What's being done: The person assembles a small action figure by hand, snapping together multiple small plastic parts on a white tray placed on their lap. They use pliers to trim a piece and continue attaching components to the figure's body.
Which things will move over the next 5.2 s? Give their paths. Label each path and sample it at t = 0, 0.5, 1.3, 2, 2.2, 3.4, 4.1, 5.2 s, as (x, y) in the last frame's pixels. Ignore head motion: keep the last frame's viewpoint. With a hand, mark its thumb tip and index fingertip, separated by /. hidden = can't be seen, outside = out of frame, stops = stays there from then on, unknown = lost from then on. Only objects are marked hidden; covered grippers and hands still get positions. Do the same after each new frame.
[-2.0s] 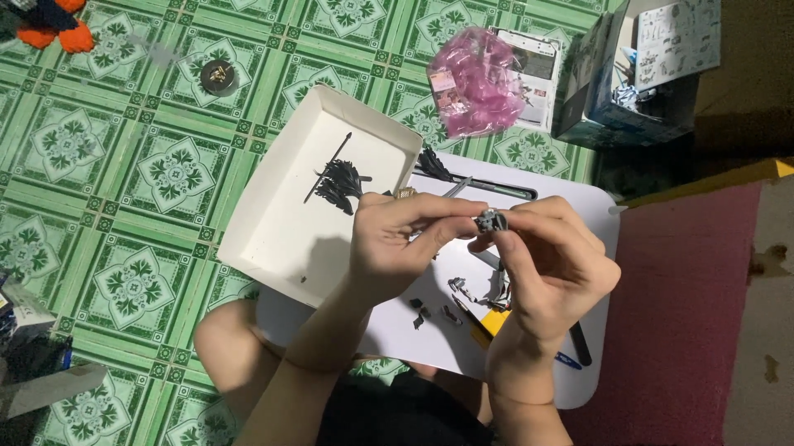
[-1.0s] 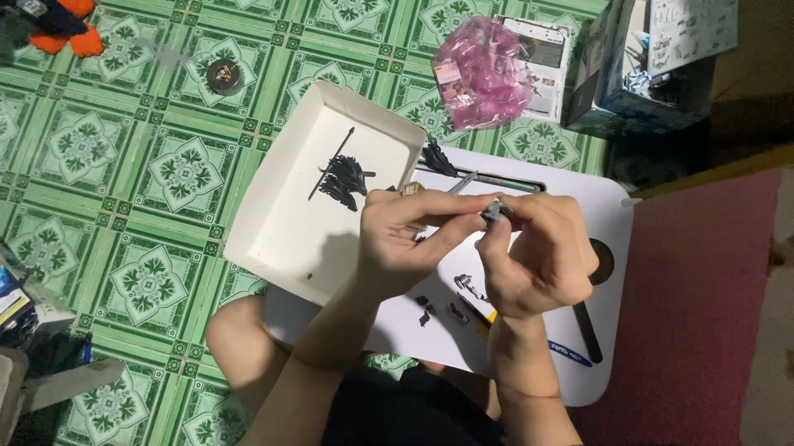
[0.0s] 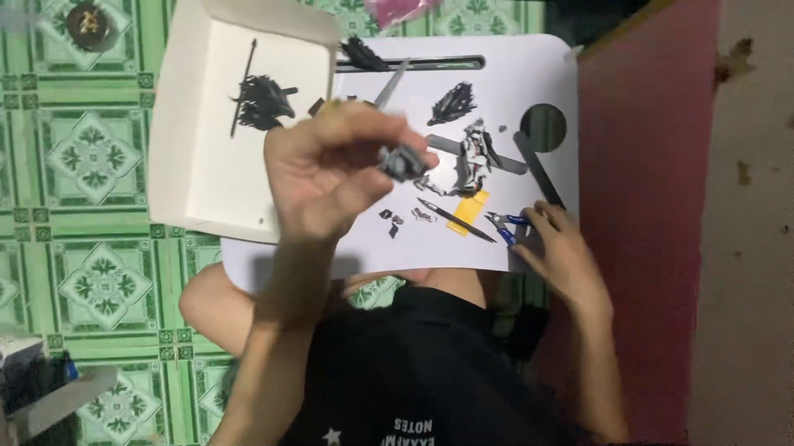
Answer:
small gray plastic figure part: (402, 162) (402, 216) (399, 239) (411, 243) (406, 245) (387, 235) (401, 230) hidden
blue-handled cutting pliers: (507, 225) (516, 229) (273, 416) (345, 344) (353, 332) (355, 329) (332, 342) hidden
left hand: (394, 183)/(394, 126) (397, 239)/(394, 205) (404, 267)/(388, 235) (414, 259)/(411, 237) (410, 268)/(406, 239) (401, 255)/(379, 215) (401, 245)/(398, 218) unknown
right hand: (519, 250)/(527, 211) (546, 225)/(562, 190) (470, 282)/(448, 243) (464, 279)/(436, 255) (460, 277)/(433, 255) (447, 268)/(417, 246) (453, 259)/(426, 240) unknown

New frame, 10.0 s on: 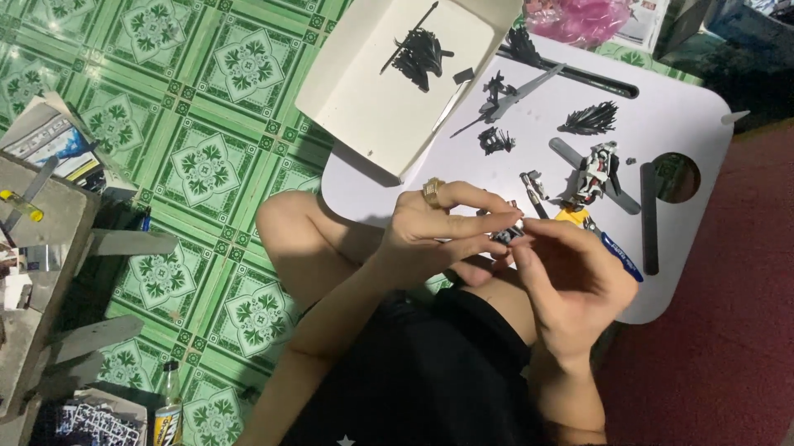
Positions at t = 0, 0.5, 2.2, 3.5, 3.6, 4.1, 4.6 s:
left hand: (495, 253)/(510, 216) (494, 278)/(516, 223) (503, 243)/(511, 239) (502, 236)/(511, 207) (501, 237)/(509, 204) (503, 236)/(509, 194) (499, 239)/(501, 201)
right hand: (518, 247)/(528, 226) (515, 236)/(528, 223) (540, 222)/(526, 209) (526, 228)/(529, 224) (529, 226)/(529, 221) (516, 229)/(524, 219) (511, 230)/(514, 225)

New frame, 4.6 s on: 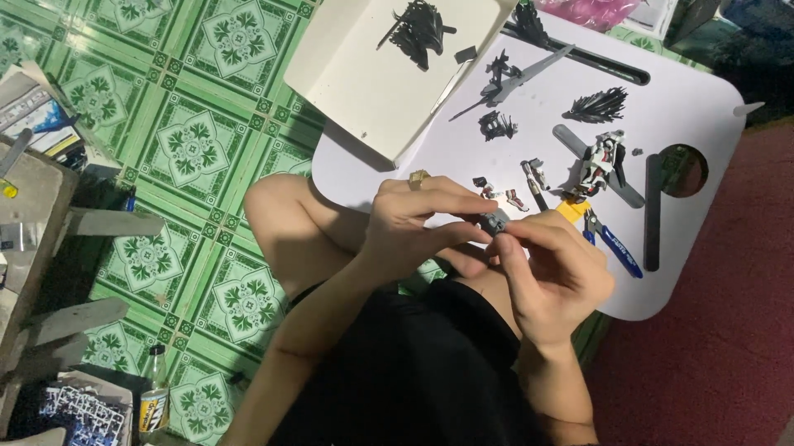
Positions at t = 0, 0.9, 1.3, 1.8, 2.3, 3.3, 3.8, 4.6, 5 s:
small gray plastic figure part: (494, 222) (480, 233) (460, 226) (463, 232) (471, 241) (479, 248) (448, 214) (422, 211) (422, 211)
black hobby knife: (538, 197) (538, 197) (552, 210) (562, 248) (526, 259) (542, 278) (547, 249) (531, 232) (531, 232)
left hand: (486, 242)/(489, 202) (478, 252)/(477, 225) (461, 240)/(465, 213) (463, 244)/(464, 218) (468, 257)/(469, 227) (473, 257)/(476, 232) (448, 225)/(455, 205) (405, 233)/(414, 213) (360, 309)/(356, 305)
right hand: (499, 232)/(502, 227) (571, 281)/(595, 257) (545, 249)/(557, 237) (578, 249)/(592, 255) (512, 284)/(509, 271) (511, 276)/(505, 273) (549, 245)/(541, 214) (450, 328)/(458, 310) (474, 306)/(477, 298)

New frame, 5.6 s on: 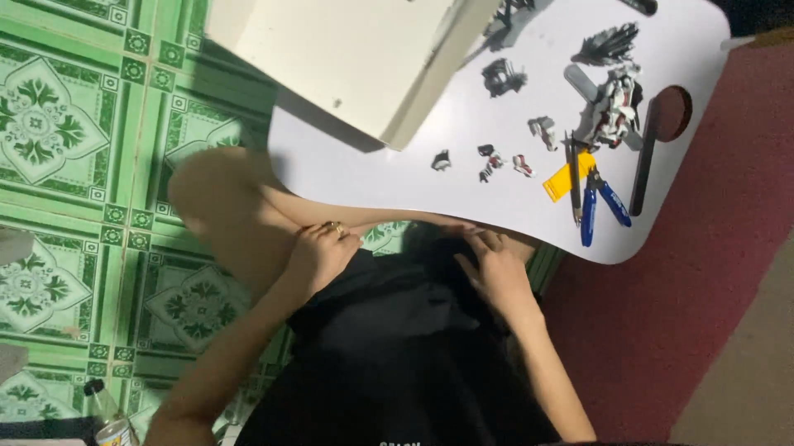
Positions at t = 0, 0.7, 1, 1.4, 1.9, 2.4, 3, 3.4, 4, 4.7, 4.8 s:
small gray plastic figure part: (440, 160) (440, 160) (440, 160) (453, 175) (433, 191) (439, 193) (452, 201) (465, 198) (519, 246) (534, 268) (535, 274)
white and gray figure limb: (543, 131) (559, 137) (567, 149) stops
small black, white and red armor piece: (489, 155) (489, 155) (489, 155) (489, 155) (489, 155) (489, 155) (512, 166) (537, 167) (521, 236) (528, 257) (522, 260)
left hand: (364, 236)/(354, 246) (450, 222)/(459, 213) (455, 177)/(437, 138) (447, 185)/(455, 163) (436, 204)/(435, 175) (442, 203)/(446, 176) (438, 208)/(463, 188) (454, 210)/(473, 192) (518, 248)/(535, 218) (530, 265)/(556, 245) (529, 273)/(557, 252)
right hand: (461, 258)/(470, 237) (577, 151)/(583, 144) (577, 162)/(582, 155) (560, 184)/(563, 172) (570, 148)/(558, 130) (531, 173)/(518, 156) (528, 174)/(511, 166) (541, 182)/(546, 172) (527, 255)/(545, 228) (537, 266)/(546, 257) (533, 271)/(544, 265)

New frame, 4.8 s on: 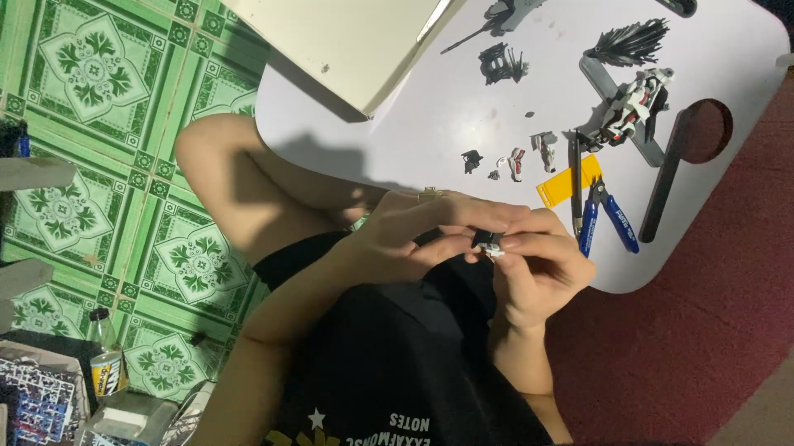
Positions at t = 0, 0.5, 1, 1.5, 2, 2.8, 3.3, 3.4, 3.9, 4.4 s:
small gray plastic figure part: (484, 238) (485, 250) (485, 255) (479, 243) (476, 247) (479, 227) (477, 228) (476, 229) (476, 213) (481, 232)
small black, white and red armor piece: (493, 249) (490, 259) (492, 258) (486, 250) (482, 248) (489, 225) (486, 217) (486, 218) (485, 203) (493, 233)
left hand: (479, 236)/(503, 215) (473, 251)/(505, 231) (459, 248)/(493, 242) (462, 247)/(488, 222) (457, 247)/(472, 238) (467, 223)/(475, 221) (476, 214)/(480, 227) (477, 212)/(480, 225) (473, 204)/(472, 196) (480, 244)/(495, 215)
right hand: (495, 252)/(507, 249) (497, 261)/(504, 265) (502, 256)/(505, 254) (493, 256)/(497, 253) (486, 252)/(491, 244) (492, 222)/(500, 220) (490, 212)/(486, 212) (491, 210)/(486, 211) (493, 209)/(497, 196) (490, 235)/(501, 220)

